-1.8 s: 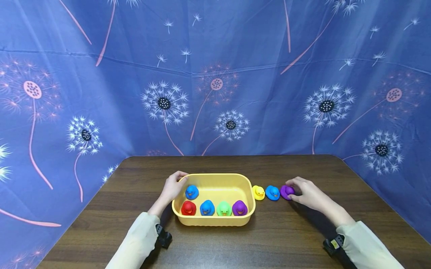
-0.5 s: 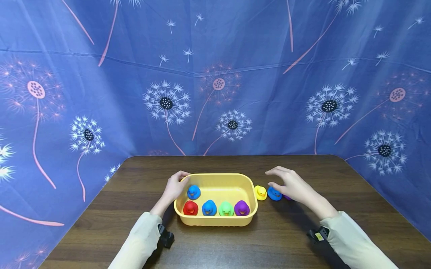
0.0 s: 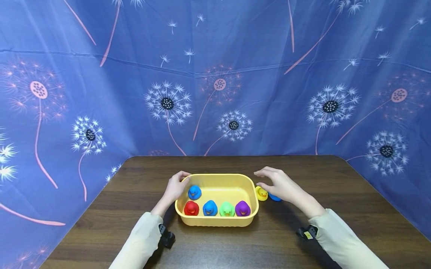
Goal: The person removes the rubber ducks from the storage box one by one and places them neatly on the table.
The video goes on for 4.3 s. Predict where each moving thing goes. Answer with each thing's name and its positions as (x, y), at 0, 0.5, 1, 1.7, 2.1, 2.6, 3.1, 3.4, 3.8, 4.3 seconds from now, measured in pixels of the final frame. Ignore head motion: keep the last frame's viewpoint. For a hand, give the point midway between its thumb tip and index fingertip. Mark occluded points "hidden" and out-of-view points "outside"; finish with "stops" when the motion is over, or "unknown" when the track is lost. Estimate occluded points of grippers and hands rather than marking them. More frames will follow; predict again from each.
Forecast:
right hand: (261, 180) (247, 182) (236, 188) (221, 191) (213, 191) (203, 192) (196, 192) stops

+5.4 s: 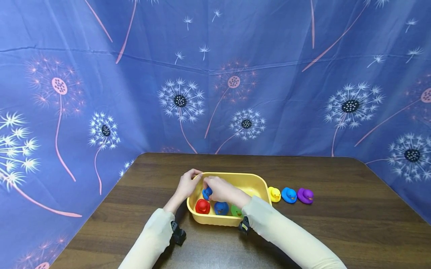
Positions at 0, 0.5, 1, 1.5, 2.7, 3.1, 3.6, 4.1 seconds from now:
blue rubber duck: (208, 193) (209, 193) (210, 191) (212, 188) (226, 186) (233, 184) (241, 182) (250, 182)
right hand: (210, 196) (210, 198) (212, 193) (212, 188) (227, 186) (235, 184) (243, 183) (253, 182)

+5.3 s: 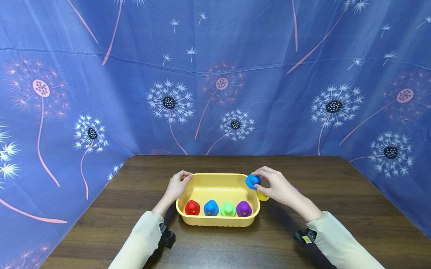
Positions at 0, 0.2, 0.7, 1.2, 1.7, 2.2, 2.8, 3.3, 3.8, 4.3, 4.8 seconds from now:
blue rubber duck: (253, 182) (255, 182) (260, 182) (265, 182) (272, 182) (282, 183) (294, 184) (300, 187) (304, 188) (309, 191) (309, 194)
right hand: (258, 182) (260, 182) (265, 182) (272, 183) (279, 183) (289, 184) (302, 185) (307, 187) (313, 188) (317, 192) (317, 195)

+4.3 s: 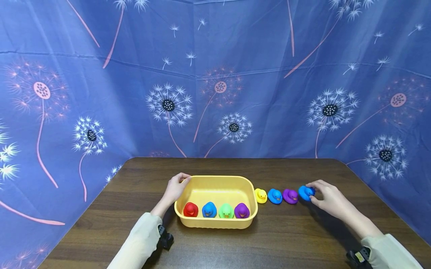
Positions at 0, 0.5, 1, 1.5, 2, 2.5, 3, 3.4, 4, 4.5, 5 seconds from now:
right hand: (314, 194) (314, 197) (314, 198) (313, 197) (303, 190) (292, 192) (280, 193) (269, 191) (253, 196) (244, 205) (241, 211)

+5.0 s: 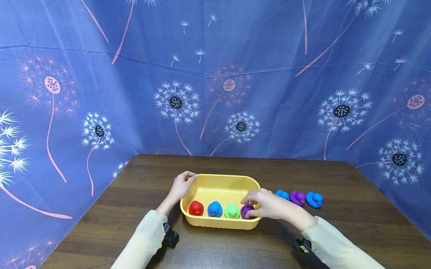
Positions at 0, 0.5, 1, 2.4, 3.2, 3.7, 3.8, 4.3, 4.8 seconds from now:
purple rubber duck: (248, 212) (248, 212) (247, 211) (244, 199) (252, 195) (257, 196) (259, 196) (265, 198) (270, 201)
right hand: (248, 212) (252, 215) (251, 215) (248, 200) (257, 198) (263, 198) (265, 199) (271, 201) (277, 203)

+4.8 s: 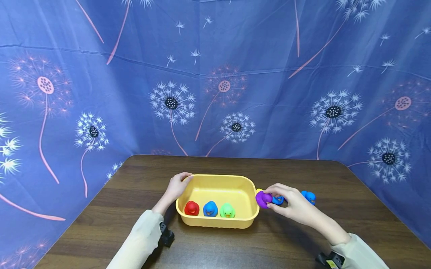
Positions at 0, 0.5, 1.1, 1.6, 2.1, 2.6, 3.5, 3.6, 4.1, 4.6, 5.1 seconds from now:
purple rubber duck: (264, 200) (266, 202) (268, 211) (268, 215) (267, 215) (267, 218) (267, 218) (267, 218) (267, 218) hidden hidden
right hand: (271, 202) (273, 204) (274, 213) (273, 217) (273, 216) (270, 206) (247, 201) (245, 202) (233, 208) (229, 212) (229, 211)

